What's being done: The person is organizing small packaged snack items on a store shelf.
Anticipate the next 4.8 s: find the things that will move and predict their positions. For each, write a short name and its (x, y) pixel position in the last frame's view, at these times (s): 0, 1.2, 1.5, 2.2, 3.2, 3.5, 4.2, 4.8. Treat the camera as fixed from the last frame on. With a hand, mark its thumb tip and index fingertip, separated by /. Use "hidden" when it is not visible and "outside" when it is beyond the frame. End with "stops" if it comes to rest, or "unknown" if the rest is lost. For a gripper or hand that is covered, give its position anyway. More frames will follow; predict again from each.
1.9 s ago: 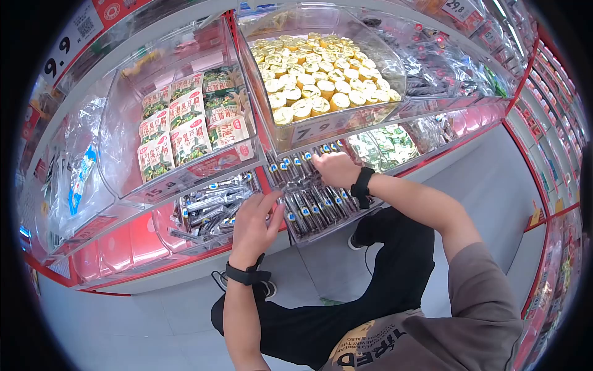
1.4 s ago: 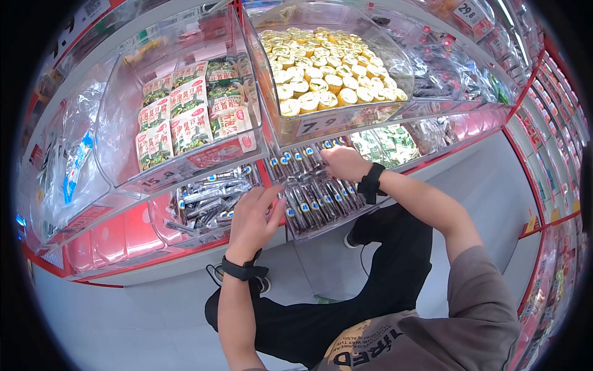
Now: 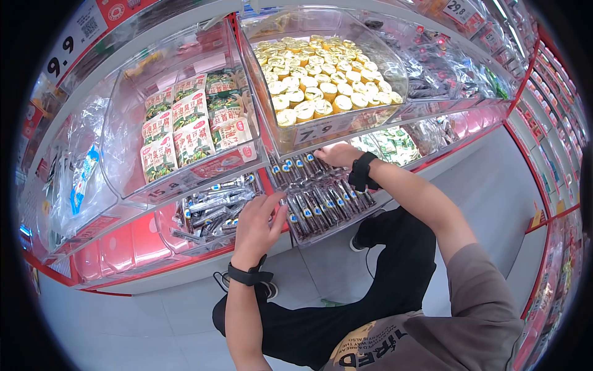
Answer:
left hand: (284, 208)/(282, 197) (283, 208)/(283, 197) (282, 209)/(283, 197) (284, 208)/(283, 196) (231, 211)/(220, 199) (223, 222)/(201, 202) (224, 220)/(210, 188) (228, 211)/(221, 193)
right hand: (316, 153)/(324, 153) (315, 151)/(318, 149) (317, 149)/(320, 148) (317, 153)/(317, 149) (309, 151)/(314, 142) (316, 195)/(313, 187) (398, 210)/(400, 206) (427, 167)/(431, 163)

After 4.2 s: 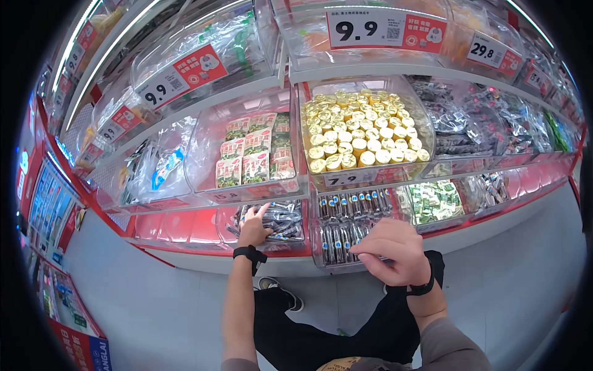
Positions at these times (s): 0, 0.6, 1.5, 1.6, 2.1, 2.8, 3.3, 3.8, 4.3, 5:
dark snack stick with blue logo: hidden hidden (286, 219) (300, 219) (314, 237) (336, 242) (345, 236) hidden hidden hidden
dark snack stick with blue logo: hidden hidden (344, 240) (363, 240) (358, 257) (342, 268) (330, 267) (327, 266) (329, 266) (337, 255)
dark snack stick with blue logo: hidden hidden (277, 201) (289, 199) (302, 223) (292, 240) (283, 242) stops
dark snack stick with blue logo: hidden hidden hidden hidden hidden hidden hidden hidden (327, 281) (315, 265)
left hand: (270, 233)/(266, 205) (276, 227)/(274, 212) (307, 233)/(293, 209) (323, 235)/(310, 212) (330, 247)/(322, 231) (319, 248)/(317, 239) (307, 249)/(306, 249) (304, 251)/(307, 250) (305, 252)/(308, 249) (292, 247)/(310, 246)
right hand: (363, 254)/(361, 250) (401, 225)/(402, 222) (351, 240)/(351, 217) (345, 247)/(345, 220) (342, 256)/(348, 246) (356, 247)/(358, 239) (353, 244)/(356, 241) (333, 256)/(336, 248) (330, 256)/(331, 256) (331, 274)/(331, 263)

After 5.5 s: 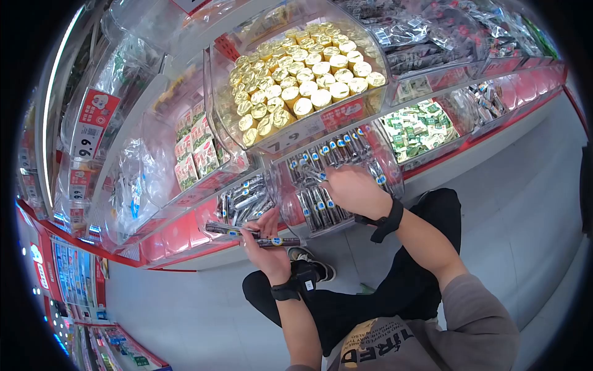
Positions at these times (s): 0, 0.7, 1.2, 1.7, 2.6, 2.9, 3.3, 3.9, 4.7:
dark snack stick with blue logo: (318, 176) (304, 210) (303, 210) (303, 210) (303, 210) (303, 210) hidden hidden hidden
dark snack stick with blue logo: (232, 231) (245, 232) (246, 234) (245, 234) (244, 233) (258, 224) (286, 196) (289, 192) (300, 195)
dark snack stick with blue logo: (276, 242) (291, 241) (292, 241) (291, 241) (290, 243) (303, 245) (316, 231) stops
left hand: (239, 231)/(259, 228) (257, 230)/(273, 227) (256, 230)/(273, 227) (257, 231)/(272, 229) (259, 229)/(273, 228) (279, 222)/(293, 225) (298, 200)/(308, 207) (300, 196)/(307, 192) (307, 196)/(315, 195)
right hand: (327, 186)/(334, 180) (320, 218)/(318, 189) (322, 221)/(321, 198) (319, 216)/(316, 199) (321, 209)/(319, 203) (322, 209)/(318, 204) (322, 205)/(310, 198) (310, 196)/(312, 191) (313, 209)/(308, 201)

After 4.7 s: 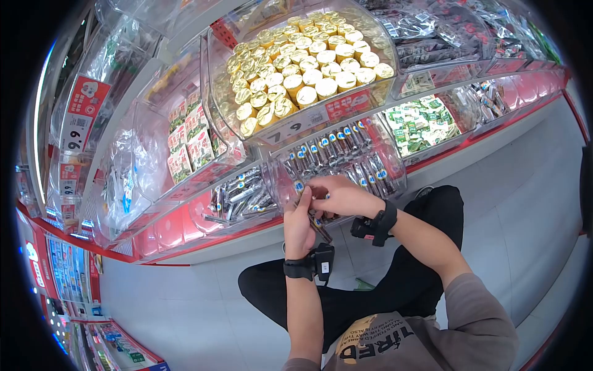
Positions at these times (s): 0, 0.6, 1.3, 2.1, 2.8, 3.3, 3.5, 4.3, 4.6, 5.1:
dark snack stick with blue logo: (299, 188) (320, 183) (320, 198) (320, 200) hidden hidden hidden hidden hidden hidden
left hand: (307, 190)/(315, 189) (299, 189)/(299, 183) (299, 188)/(299, 183) (298, 189)/(300, 181) (295, 190)/(300, 181) (296, 189)/(301, 182) (297, 190)/(301, 182) (297, 189)/(305, 181) (300, 186)/(308, 181) (300, 187)/(313, 181)
right hand: (313, 203)/(308, 195) (326, 201)/(336, 192) (327, 207)/(333, 201) (330, 206)/(334, 203) (320, 210)/(328, 208) (321, 212)/(326, 210) (319, 213)/(328, 207) (323, 209)/(327, 207) (320, 212)/(325, 206) (321, 208)/(321, 199)

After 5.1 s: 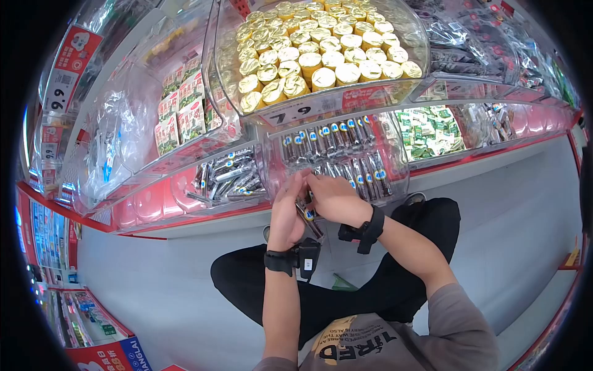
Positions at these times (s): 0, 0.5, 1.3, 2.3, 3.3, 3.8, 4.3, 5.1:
dark snack stick with blue logo: (309, 216) (309, 215) (321, 191) (320, 191) (320, 189) (320, 189) (320, 189) hidden
dark snack stick with blue logo: hidden hidden hidden hidden hidden hidden (216, 193) (314, 187)
bunch of silver-wrapped snack sticks: hidden hidden hidden hidden hidden (228, 181) (216, 200) (301, 207)
left hand: (296, 176)/(310, 171) (291, 176)/(300, 171) (288, 176)/(295, 169) (294, 177)/(299, 169) (249, 185)/(240, 165) (253, 185)/(247, 175) (230, 188)/(226, 184) (284, 178)/(285, 164)
right hand: (314, 201)/(315, 192) (306, 223)/(315, 213) (330, 194)/(334, 183) (326, 198)/(325, 186) (328, 192)/(328, 187) (323, 193)/(322, 175) (325, 190)/(324, 174) (328, 200)/(331, 189)

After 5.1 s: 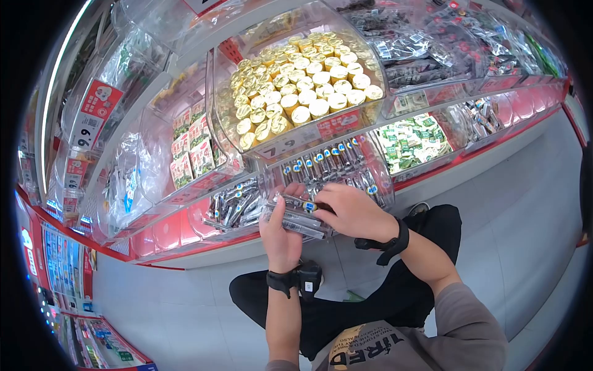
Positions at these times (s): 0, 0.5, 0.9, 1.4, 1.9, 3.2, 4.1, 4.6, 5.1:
dark snack stick with blue logo: (306, 205) (326, 190) (330, 202) (328, 207) (327, 208) hidden hidden hidden hidden
bunch of silver-wrapped snack sticks: (296, 223) (305, 226) (312, 230) (314, 231) (314, 229) (311, 224) (306, 202) (312, 199) (316, 209)
left hand: (280, 200)/(281, 188) (299, 205)/(297, 191) (307, 205)/(306, 196) (309, 204)/(306, 200) (308, 205)/(307, 199) (294, 195)/(303, 196) (304, 194)/(309, 190) (300, 196)/(307, 189) (309, 197)/(313, 197)
right hand: (318, 215)/(320, 205) (332, 203)/(338, 199) (334, 210)/(341, 208) (333, 214)/(340, 211) (333, 219)/(339, 212) (309, 223)/(317, 219) (319, 220)/(308, 187) (320, 208)/(316, 187) (344, 197)/(341, 174)

